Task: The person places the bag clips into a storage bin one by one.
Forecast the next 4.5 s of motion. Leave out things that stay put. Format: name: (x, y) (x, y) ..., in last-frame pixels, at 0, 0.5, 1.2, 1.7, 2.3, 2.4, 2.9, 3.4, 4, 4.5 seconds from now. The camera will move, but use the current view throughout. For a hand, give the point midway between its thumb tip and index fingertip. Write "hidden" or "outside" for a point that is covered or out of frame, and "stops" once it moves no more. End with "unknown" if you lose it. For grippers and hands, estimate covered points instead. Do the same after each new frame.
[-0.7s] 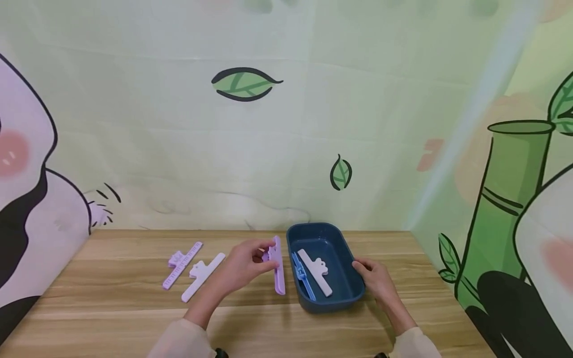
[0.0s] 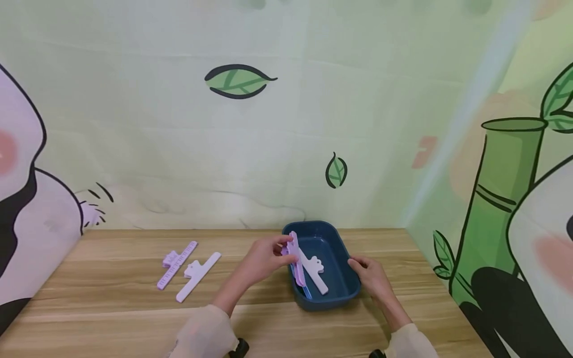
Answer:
purple bag clip: (296, 259) (307, 260) (307, 265) (308, 267) (310, 274) stops
left hand: (292, 243) (303, 243) (306, 246) (307, 248) (304, 248) (304, 247) (295, 242) (270, 239) (236, 237) (216, 237)

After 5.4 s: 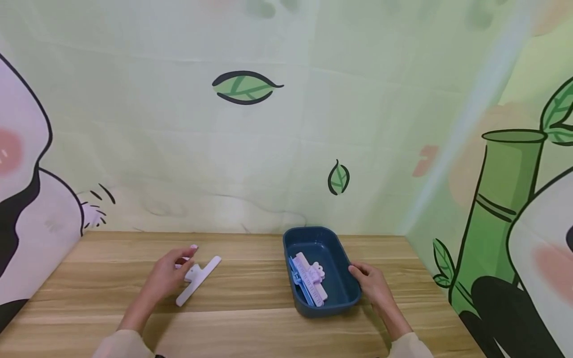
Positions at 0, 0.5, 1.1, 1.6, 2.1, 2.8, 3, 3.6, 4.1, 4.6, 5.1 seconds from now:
white bag clip: (198, 279) (198, 279) (200, 278) (200, 279) (203, 280) (208, 277) (210, 275) (213, 269) (221, 265) (234, 264) (250, 262)
left hand: (199, 250) (200, 258) (201, 261) (199, 265) (204, 266) (210, 263) (211, 261) (214, 255) (221, 250) (233, 248) (248, 247)

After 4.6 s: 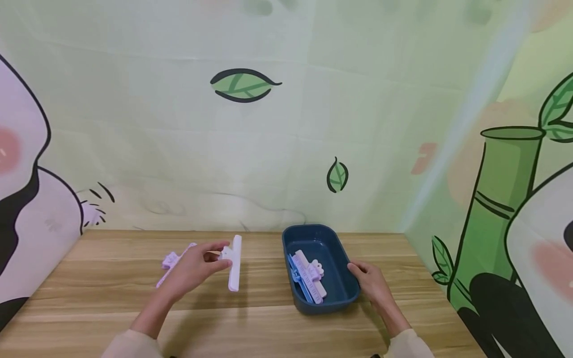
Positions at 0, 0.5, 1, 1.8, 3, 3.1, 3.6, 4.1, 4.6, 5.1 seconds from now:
white bag clip: (234, 262) (249, 260) (268, 257) (299, 259) (323, 260) (324, 261) (340, 268) stops
left hand: (232, 246) (247, 245) (265, 243) (293, 246) (315, 245) (316, 245) (318, 245) (311, 242) (283, 239) (252, 235)

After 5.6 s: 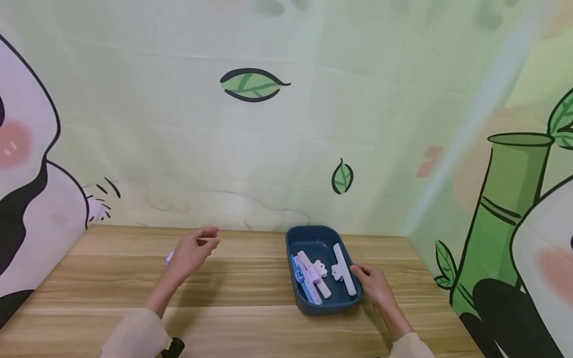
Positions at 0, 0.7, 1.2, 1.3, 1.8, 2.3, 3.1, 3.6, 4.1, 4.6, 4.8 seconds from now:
purple patterned bag clip: (170, 259) (170, 259) (170, 259) (170, 259) (170, 259) (170, 259) (181, 261) stops
left hand: (222, 229) (182, 224) (180, 224) (181, 225) (180, 232) (181, 238) (184, 245) stops

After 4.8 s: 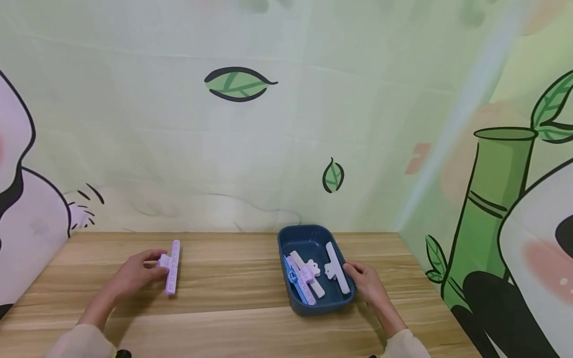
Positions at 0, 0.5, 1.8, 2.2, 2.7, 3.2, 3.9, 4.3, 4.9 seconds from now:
purple patterned bag clip: (172, 266) (174, 265) (201, 266) (221, 265) (241, 262) (257, 261) (276, 260) (290, 259) (309, 261)
left hand: (175, 254) (176, 253) (201, 254) (219, 253) (238, 250) (252, 248) (271, 247) (284, 247) (301, 247)

